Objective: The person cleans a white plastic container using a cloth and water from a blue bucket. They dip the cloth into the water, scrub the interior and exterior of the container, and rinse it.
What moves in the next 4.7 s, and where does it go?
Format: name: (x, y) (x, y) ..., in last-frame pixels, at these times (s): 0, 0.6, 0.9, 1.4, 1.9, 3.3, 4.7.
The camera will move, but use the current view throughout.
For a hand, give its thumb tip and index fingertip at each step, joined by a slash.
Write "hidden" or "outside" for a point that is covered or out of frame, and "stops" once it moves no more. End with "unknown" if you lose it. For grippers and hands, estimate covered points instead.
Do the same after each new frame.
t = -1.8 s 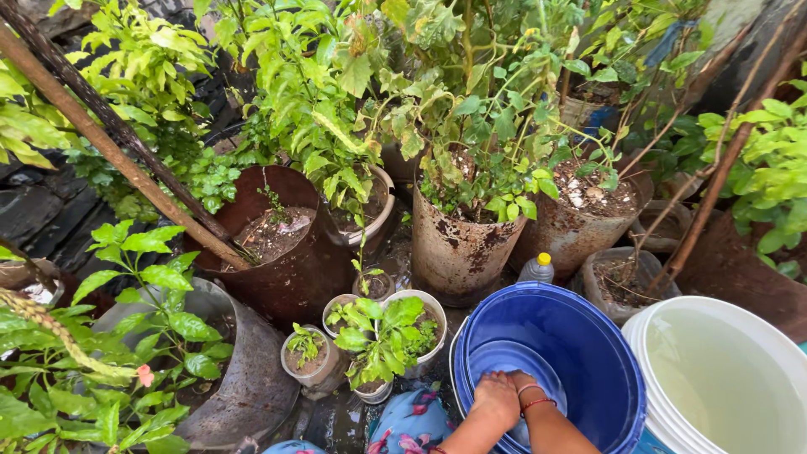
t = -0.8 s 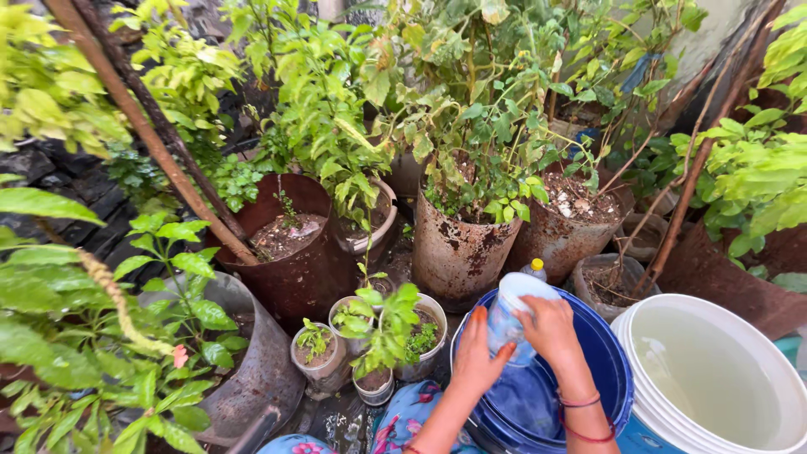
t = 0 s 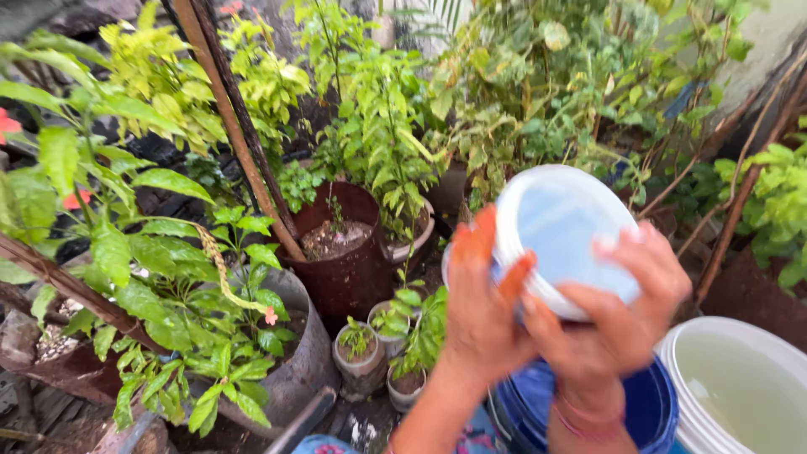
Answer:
small white and blue plastic container: (559, 250) (450, 289) (515, 248) (451, 289) (564, 367) (571, 355) (480, 313)
left hand: (541, 296)/(508, 252) (471, 293)/(420, 256) (519, 283)/(474, 238) (465, 283)/(415, 254) (567, 378)/(539, 330) (569, 387)/(554, 350) (498, 331)/(454, 288)
right hand: (524, 288)/(562, 293) (441, 284)/(448, 274) (493, 268)/(517, 267) (432, 263)/(435, 253) (552, 339)/(560, 335) (563, 353)/(558, 343) (478, 294)/(487, 277)

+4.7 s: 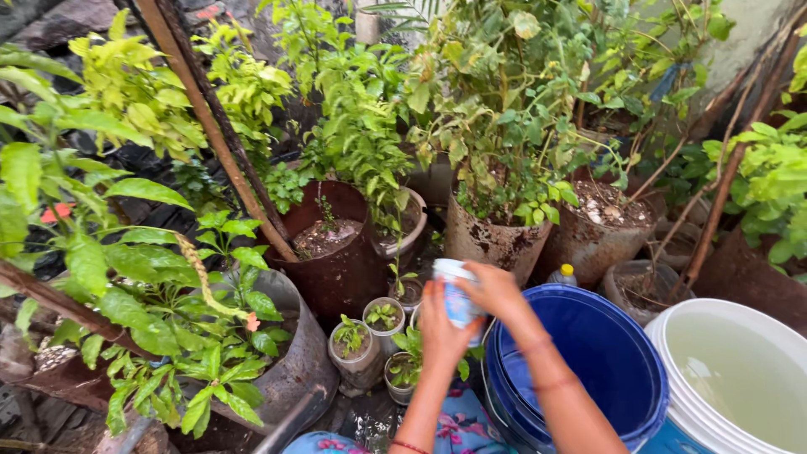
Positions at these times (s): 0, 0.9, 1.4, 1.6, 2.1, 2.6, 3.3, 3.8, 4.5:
small white and blue plastic container: (459, 300) (548, 392) (548, 388) (547, 388) (552, 352) (579, 310) (523, 300) (546, 221) (542, 382)
left hand: (478, 317)/(431, 277) (543, 377)/(529, 350) (541, 376)/(530, 357) (541, 374)/(529, 355) (546, 370)/(533, 344) (587, 364)/(522, 293) (538, 329)/(493, 279) (575, 243)/(517, 194) (536, 392)/(528, 373)
right hand: (456, 281)/(465, 264) (521, 360)/(523, 355) (512, 355)/(513, 349) (514, 352)/(518, 354) (545, 349)/(539, 336) (569, 331)/(580, 314) (512, 284)/(522, 281) (527, 193)/(544, 171) (530, 373)/(516, 365)

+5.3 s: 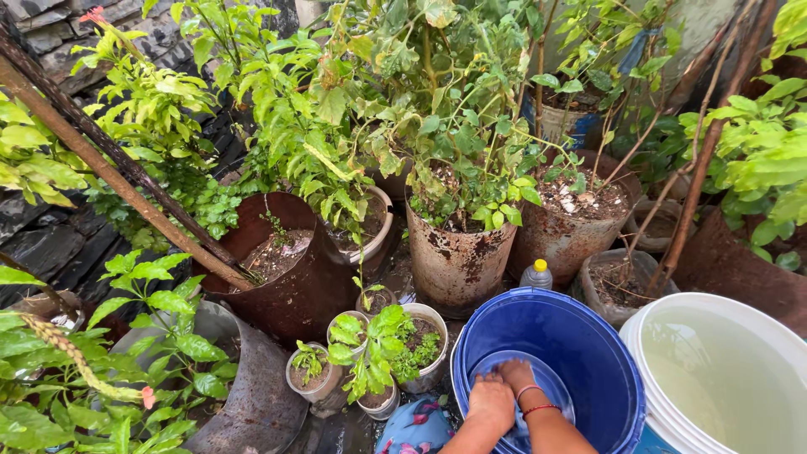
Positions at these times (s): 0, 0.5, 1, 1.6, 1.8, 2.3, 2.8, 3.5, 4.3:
small white and blue plastic container: (514, 406) (526, 339) (665, 447) (524, 397) (513, 419) (509, 416) (518, 386) (568, 346) (569, 301)
left hand: (505, 405)/(500, 388) (526, 393)/(499, 341) outside/(539, 402) (517, 404)/(497, 364) (504, 405)/(489, 370) (498, 394)/(495, 378) (513, 383)/(495, 343) (576, 404)/(485, 361) (543, 342)/(484, 338)
right hand: (491, 377)/(489, 370) (527, 344)/(521, 326) outside (515, 401)/(504, 376) (497, 422)/(494, 406) (470, 387)/(473, 379) (505, 369)/(503, 357) (518, 387)/(578, 395) (492, 337)/(534, 345)

